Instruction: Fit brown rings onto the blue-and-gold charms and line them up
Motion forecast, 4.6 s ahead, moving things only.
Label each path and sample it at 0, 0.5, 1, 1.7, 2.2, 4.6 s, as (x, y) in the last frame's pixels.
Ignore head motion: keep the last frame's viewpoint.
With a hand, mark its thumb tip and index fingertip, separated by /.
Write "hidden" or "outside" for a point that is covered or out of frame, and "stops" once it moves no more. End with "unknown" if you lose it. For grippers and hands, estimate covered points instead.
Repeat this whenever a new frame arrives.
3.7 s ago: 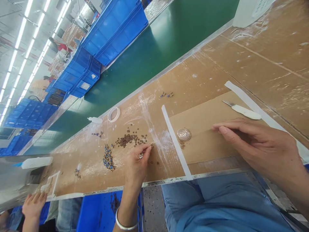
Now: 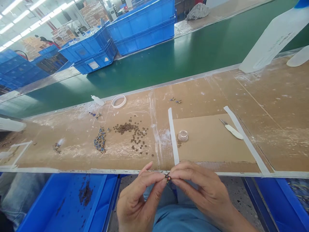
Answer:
blue-and-gold charm: (168, 178) (171, 182) (166, 179) (163, 176) (166, 180) (166, 106)
left hand: (162, 183)/(168, 180) (158, 193)/(171, 189) (161, 178)/(162, 178) (162, 176)/(160, 174) (162, 185)/(165, 183) (110, 127)/(108, 126)
right hand: (175, 178)/(168, 178) (176, 178)/(169, 177) (177, 177)/(170, 177) (173, 178)/(165, 177) (175, 180)/(164, 181) (214, 144)/(211, 140)

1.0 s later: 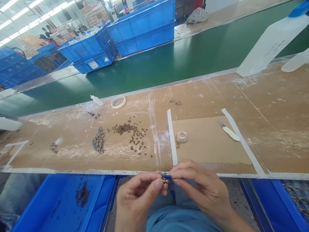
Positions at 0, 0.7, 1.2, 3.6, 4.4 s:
blue-and-gold charm: (165, 180) (162, 177) (165, 181) (165, 107) (165, 107)
left hand: (160, 179)/(161, 179) (161, 177)/(159, 175) (161, 186)/(164, 184) (109, 128)/(107, 127) (163, 135)/(159, 134)
right hand: (176, 178)/(169, 178) (172, 179)/(164, 178) (174, 181)/(163, 182) (212, 146)/(210, 141) (217, 142)/(211, 138)

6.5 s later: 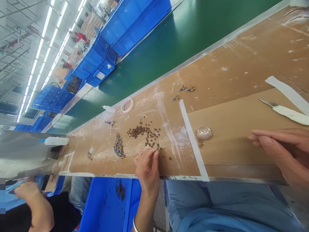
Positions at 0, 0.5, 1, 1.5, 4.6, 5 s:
blue-and-gold charm: (158, 150) (159, 148) (159, 148) (161, 146) (188, 100) (188, 100)
left hand: (156, 153)/(157, 150) (158, 150)/(158, 149) (158, 150)/(159, 148) (160, 148)/(162, 148) (114, 130)/(113, 129) (144, 139)/(145, 138)

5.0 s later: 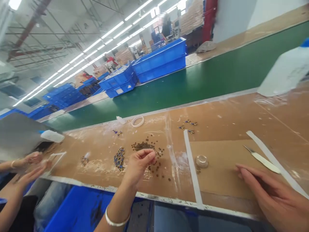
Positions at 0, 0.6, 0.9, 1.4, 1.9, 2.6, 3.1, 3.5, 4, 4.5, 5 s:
blue-and-gold charm: (155, 153) (184, 162) (195, 159) (200, 154) (203, 153) (179, 158) (156, 168) (158, 166) stops
left hand: (155, 152)/(154, 152) (190, 165)/(184, 164) (197, 163)/(192, 158) (201, 155)/(199, 155) (202, 155)/(200, 156) (181, 159)/(175, 155) (156, 169)/(153, 168) (158, 166)/(156, 167) (159, 165)/(157, 166) (160, 165)/(156, 166) (162, 163)/(157, 166)
right hand: (242, 172)/(236, 167) (250, 170)/(241, 165) (252, 169)/(242, 165) (258, 168)/(249, 163) (265, 168)/(255, 163) (262, 169)/(254, 165) unknown

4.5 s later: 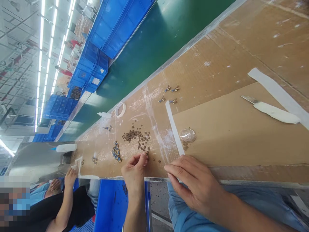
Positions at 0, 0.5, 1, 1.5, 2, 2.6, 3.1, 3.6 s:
blue-and-gold charm: (147, 154) (147, 153) (148, 151) (149, 150) (149, 149) (156, 187) (151, 205) (146, 174)
left hand: (147, 152)/(145, 154) (147, 151)/(146, 154) (147, 150)/(147, 154) (148, 150)/(147, 152) (149, 149)/(147, 153) (157, 188)/(158, 187) (157, 204)/(159, 203) (149, 167)/(152, 168)
right hand: (171, 173)/(165, 172) (172, 173)/(166, 173) (173, 173)/(167, 173) (175, 173)/(167, 172) (175, 172)/(168, 171) (166, 186)/(160, 186) (167, 199)/(157, 202) (178, 195)/(164, 192)

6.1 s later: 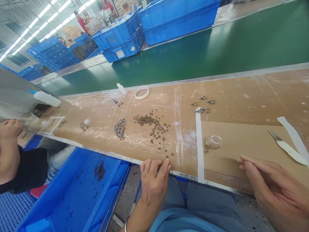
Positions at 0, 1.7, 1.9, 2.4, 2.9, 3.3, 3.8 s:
blue-and-gold charm: hidden hidden (123, 108) (180, 140) (200, 138) (212, 133) (216, 132)
left hand: (167, 165)/(170, 160) (126, 111)/(124, 110) (126, 107)/(126, 109) (181, 142)/(176, 138) (202, 140)/(195, 139) (214, 136)/(208, 135) (215, 134)/(213, 137)

